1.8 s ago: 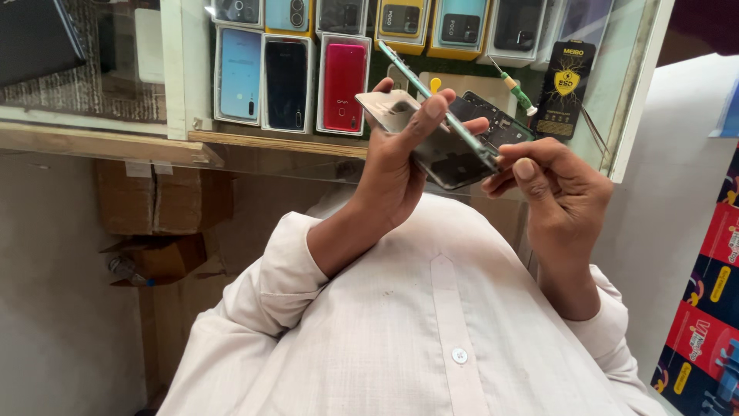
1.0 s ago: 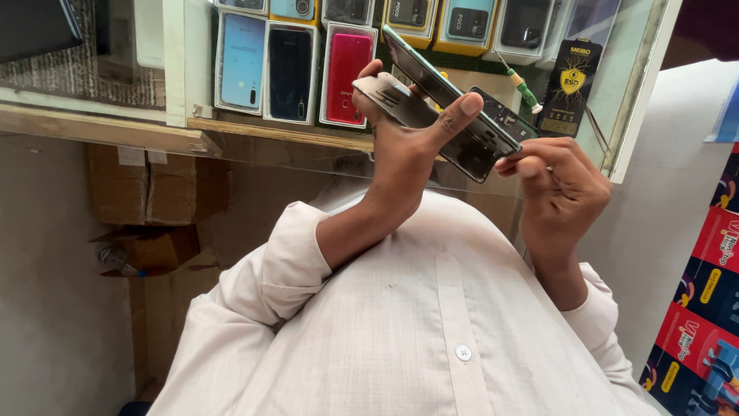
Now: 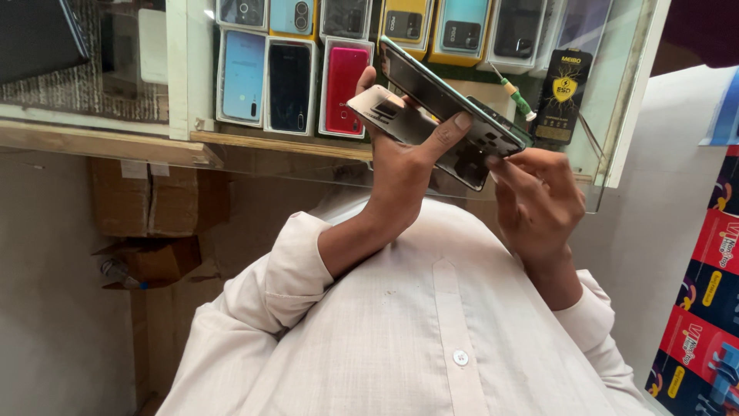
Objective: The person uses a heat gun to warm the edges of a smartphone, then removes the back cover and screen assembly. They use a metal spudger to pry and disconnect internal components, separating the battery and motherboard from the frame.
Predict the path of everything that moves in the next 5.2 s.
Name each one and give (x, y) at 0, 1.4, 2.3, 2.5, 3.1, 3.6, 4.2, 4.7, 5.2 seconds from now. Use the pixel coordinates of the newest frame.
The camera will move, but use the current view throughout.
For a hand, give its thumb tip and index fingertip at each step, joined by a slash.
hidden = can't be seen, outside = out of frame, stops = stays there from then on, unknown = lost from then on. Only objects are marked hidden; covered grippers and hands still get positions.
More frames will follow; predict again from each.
green smartphone frame with battery: (450, 101) (443, 104) (461, 93) (446, 82) (413, 86) (419, 90) (432, 85) stops
silver-backed phone screen assembly: (418, 134) (414, 135) (437, 127) (425, 119) (399, 123) (401, 127) (400, 117) stops
metal tweezers: (590, 135) (590, 135) (590, 135) (590, 135) (600, 148) (635, 183) (546, 200) (537, 200) (536, 202)
left hand: (460, 125)/(379, 65) (453, 122)/(378, 65) (460, 93)/(428, 56) (444, 95)/(409, 53) (422, 101)/(374, 52) (428, 107)/(367, 53) (450, 105)/(341, 41) (451, 110)/(333, 47) (452, 111)/(335, 51)
right hand: (500, 166)/(499, 158) (503, 162)/(493, 162) (519, 173)/(530, 178) (526, 172)/(536, 174) (595, 155)/(608, 148) (626, 181)/(632, 173) (509, 166)/(531, 164) (494, 165)/(517, 163) (492, 166)/(518, 163)

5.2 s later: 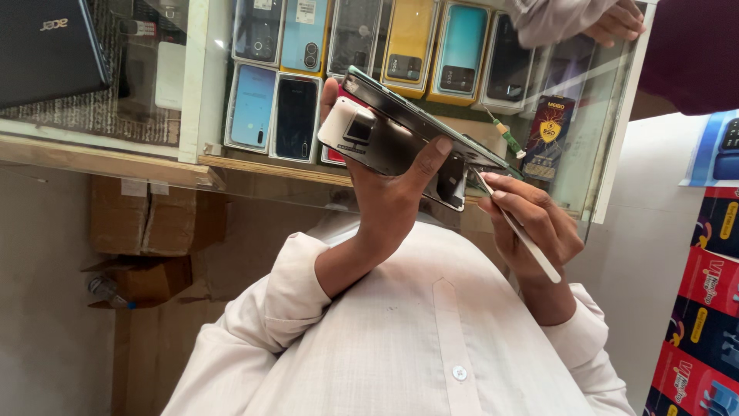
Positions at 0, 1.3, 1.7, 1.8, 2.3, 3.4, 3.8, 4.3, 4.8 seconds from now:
green smartphone frame with battery: (426, 122) (413, 123) (418, 123) (418, 124) (421, 127) (413, 141) (383, 144) (356, 154) (308, 143)
silver-backed phone screen assembly: (393, 153) (390, 158) (396, 161) (398, 162) (400, 167) (401, 171) (370, 173) (346, 180) (305, 171)
metal tweezers: (520, 229) (548, 221) (567, 234) (561, 234) (550, 248) (587, 214) (573, 181) (508, 149) (407, 195)
left hand: (441, 146)/(337, 90) (422, 143)/(350, 87) (428, 146)/(368, 86) (430, 144)/(394, 102) (424, 143)/(371, 90) (388, 130)/(371, 78) (351, 134)/(343, 83) (326, 142)/(324, 107) (278, 135)/(265, 99)
right hand: (478, 195)/(502, 193) (504, 194)/(520, 199) (530, 210)/(546, 204) (521, 208)/(537, 204) (510, 214)/(527, 212) (542, 194)/(542, 191) (541, 163)/(530, 163) (481, 139)/(477, 144) (398, 170)/(407, 169)

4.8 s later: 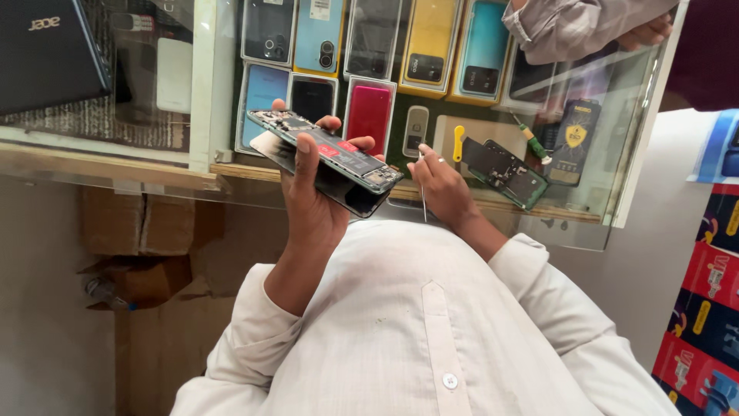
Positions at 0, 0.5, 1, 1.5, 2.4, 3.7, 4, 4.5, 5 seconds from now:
green smartphone frame with battery: (327, 149) (351, 143) (351, 145) (356, 143) (428, 147) (494, 110) (471, 110) (440, 131) (451, 130)
silver-backed phone screen assembly: (323, 178) (337, 163) (336, 165) (349, 168) (435, 175) (478, 146) (454, 144) (421, 149) (425, 142)
metal tweezers: (423, 196) (414, 209) (479, 167) (450, 145) (551, 173) (545, 192) (520, 190) hidden hidden
left hand: (298, 143)/(278, 99) (329, 124)/(319, 85) (330, 129)/(320, 90) (326, 130)/(314, 90) (413, 147)/(413, 106) (491, 141)/(412, 65) (470, 141)/(396, 60) (444, 148)/(391, 53) (440, 150)/(399, 56)
right hand: (410, 168)/(420, 167) (424, 197)/(415, 187) (458, 155)/(460, 149) (432, 130)/(436, 122) (506, 174)/(503, 159) (524, 173)/(533, 162) (499, 173)/(513, 163) (474, 173)/(490, 161) (470, 180)/(486, 168)

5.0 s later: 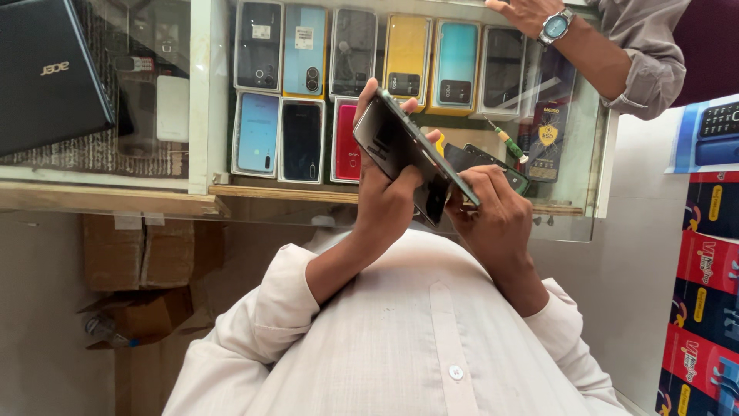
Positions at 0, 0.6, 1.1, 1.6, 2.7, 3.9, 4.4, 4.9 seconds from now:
green smartphone frame with battery: (425, 148) (449, 122) (450, 132) (458, 138) (419, 126) (426, 159) (391, 128) (396, 126)
silver-backed phone screen assembly: (398, 159) (397, 168) (376, 173) (346, 154) stops
metal tweezers: hidden hidden (489, 226) (486, 233) (477, 212) (468, 213) (497, 207) (499, 198)
left hand: (417, 167)/(370, 87) (401, 179)/(379, 86) (371, 169)/(367, 117) (343, 143)/(354, 132) (419, 155)/(423, 149) (441, 163)/(442, 146) (410, 142)/(407, 132) (416, 140)/(412, 131)
right hand: (449, 192)/(461, 180) (476, 181)/(484, 174) (482, 181)/(473, 174) (485, 188)/(477, 182) (459, 186)/(452, 180) (460, 160)/(454, 166) (514, 161)/(499, 180) (462, 173)/(468, 164)

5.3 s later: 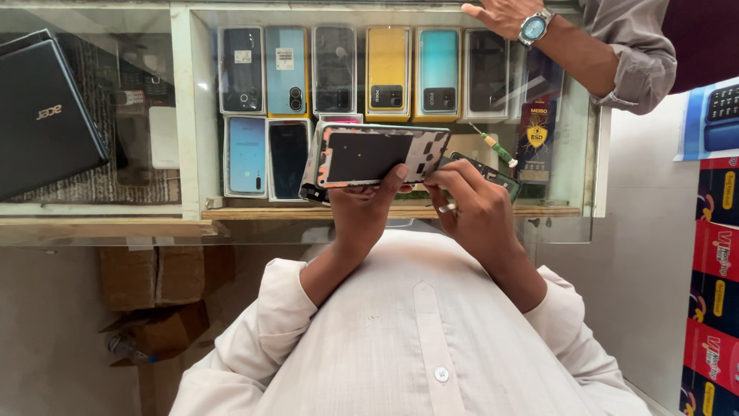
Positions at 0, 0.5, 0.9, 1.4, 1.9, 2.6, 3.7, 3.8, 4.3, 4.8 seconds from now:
green smartphone frame with battery: (381, 155) (387, 155) (383, 157) (399, 175) (404, 183) (378, 147) (397, 172) stops
metal tweezers: (446, 208) (437, 203) (486, 196) (456, 229) (453, 231) (490, 194) (454, 215) (453, 214) (487, 195) (444, 221)
left hand: (401, 169)/(394, 155) (405, 171)/(398, 161) (403, 170)/(395, 156) (415, 185)/(413, 174) (420, 186)/(417, 168) (397, 160)/(399, 157) (413, 184)/(410, 170) (415, 185)/(411, 171) (413, 186)/(412, 174) (404, 182)/(403, 160)
right hand: (434, 184)/(433, 180) (437, 192)/(436, 185) (449, 181)/(453, 180) (441, 179)/(440, 187) (444, 177)/(440, 183) (446, 184)/(449, 184) (440, 188)/(441, 183) (442, 187)/(442, 181) (456, 177)/(459, 179) (440, 164)/(432, 170)

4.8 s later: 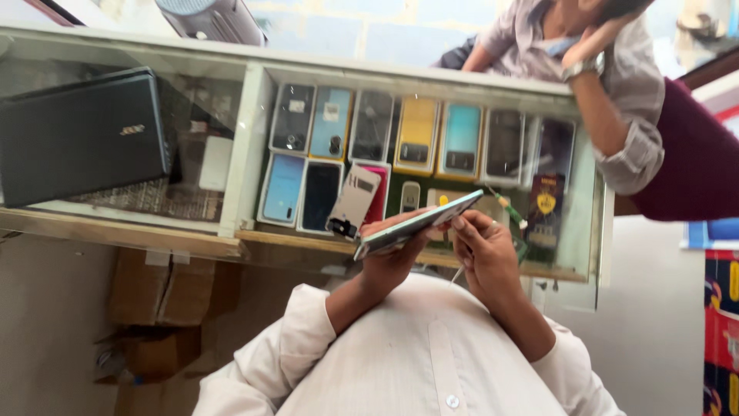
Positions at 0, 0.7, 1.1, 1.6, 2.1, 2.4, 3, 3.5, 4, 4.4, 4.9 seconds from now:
green smartphone frame with battery: (418, 224) (427, 251) (434, 258) (427, 255) (429, 254) (426, 245) (413, 240) (393, 219) (400, 222) (410, 228) (414, 230)
metal tweezers: (458, 273) (444, 266) (448, 268) (453, 270) (458, 276) (466, 280) (503, 248) (537, 216) (480, 236) (470, 228) (469, 227)
left hand: (427, 231)/(429, 213) (436, 249)/(439, 219) (440, 256)/(447, 224) (438, 243)/(439, 218) (434, 241)/(439, 220) (437, 239)/(437, 218) (430, 236)/(428, 215) (415, 229)/(412, 218) (419, 225)/(415, 208) (427, 225)/(424, 203) (428, 227)/(428, 206)
right hand: (460, 220)/(452, 225) (459, 204)/(449, 210) (459, 209)/(451, 212) (463, 208)/(450, 217) (462, 221)/(453, 226) (466, 227)/(454, 225) (550, 229)/(497, 229) (528, 235)/(519, 233) (479, 242)/(479, 224) (476, 235)/(471, 221) (477, 235)/(473, 221)

